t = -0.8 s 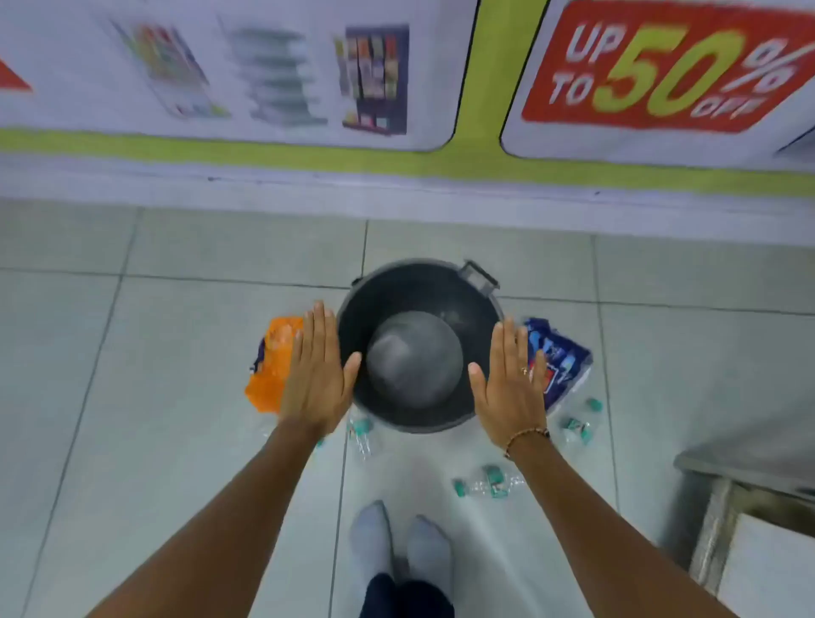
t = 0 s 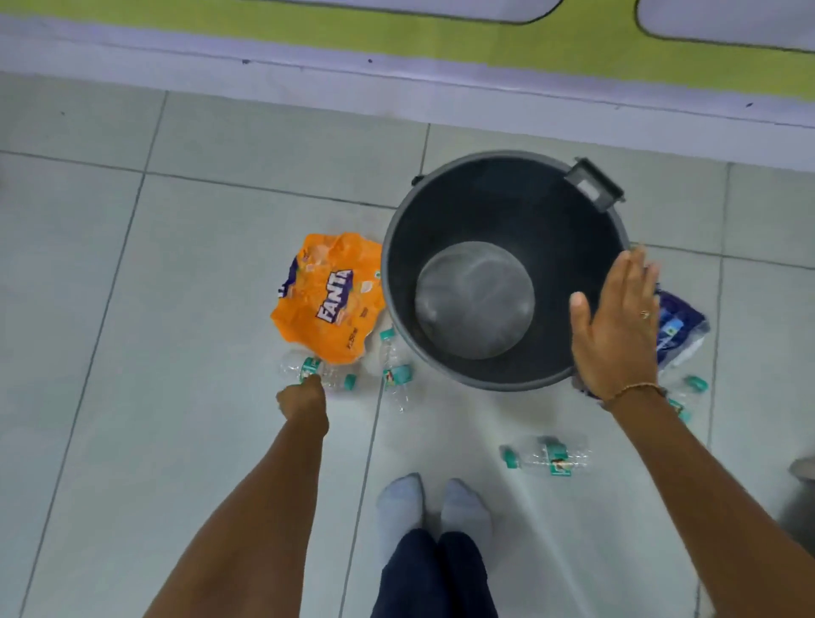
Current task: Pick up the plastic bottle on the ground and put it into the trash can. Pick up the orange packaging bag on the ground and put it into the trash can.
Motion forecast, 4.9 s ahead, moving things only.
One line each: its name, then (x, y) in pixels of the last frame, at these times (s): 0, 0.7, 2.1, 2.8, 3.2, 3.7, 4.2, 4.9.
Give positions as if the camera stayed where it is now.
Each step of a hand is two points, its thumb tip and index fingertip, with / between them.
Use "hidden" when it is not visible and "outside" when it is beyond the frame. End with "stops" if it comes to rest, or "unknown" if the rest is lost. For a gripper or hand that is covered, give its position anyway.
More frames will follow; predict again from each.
clear plastic bottle with teal cap: (316, 372) (362, 268) (453, 281) (453, 281) (453, 281) (453, 281) (453, 281) hidden
clear plastic bottle with teal cap: (396, 371) (396, 371) (364, 344) (500, 299) (500, 299) (500, 299) (500, 299) hidden
orange Fanta packaging bag: (331, 296) (331, 296) (331, 296) (331, 296) (331, 296) (309, 279) (221, 269) (496, 271)
left hand: (319, 373)/(302, 391) (397, 290)/(342, 262) (391, 360)/(357, 350) (513, 280)/(487, 265) (323, 327)/(307, 356) (304, 329)/(291, 338) (202, 362)/(193, 390) (463, 227)/(427, 190)

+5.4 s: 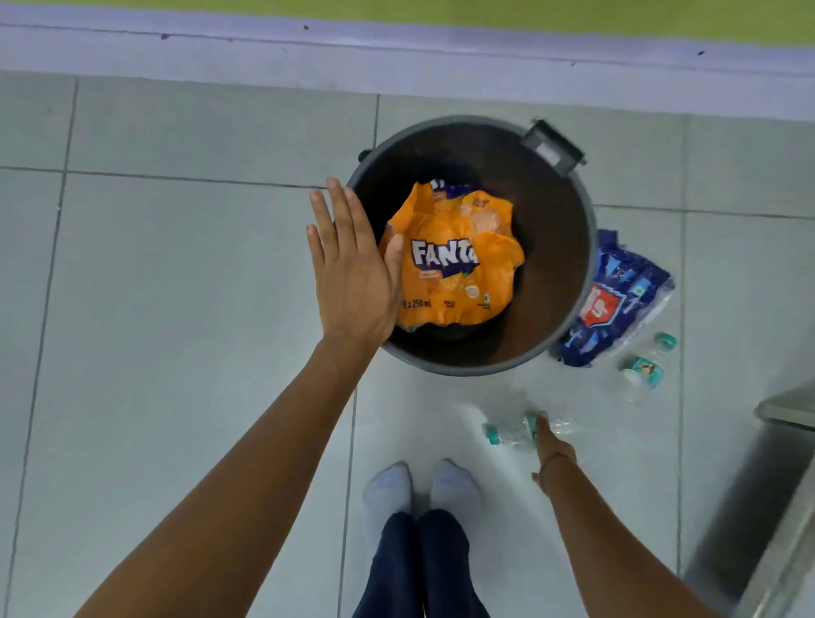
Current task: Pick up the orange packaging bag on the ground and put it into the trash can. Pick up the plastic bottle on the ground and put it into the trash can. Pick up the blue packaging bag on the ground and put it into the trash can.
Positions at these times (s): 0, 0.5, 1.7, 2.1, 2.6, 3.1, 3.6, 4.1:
clear plastic bottle with teal cap: (528, 429) (688, 294) (525, 270) (525, 270) (525, 270) (525, 270) (525, 270) hidden
blue Thums Up packaging bag: (611, 301) (611, 301) (669, 281) (628, 174) (438, 244) (432, 253) stops
clear plastic bottle with teal cap: (647, 367) (647, 367) (647, 367) (647, 367) (647, 367) (657, 353) (650, 311) (470, 236)
left hand: (394, 229)/(343, 184) (387, 219)/(339, 178) (386, 223)/(345, 178) (377, 230)/(351, 182) (383, 230)/(348, 181) (382, 239)/(350, 191) (377, 232)/(345, 187) (378, 250)/(350, 197)

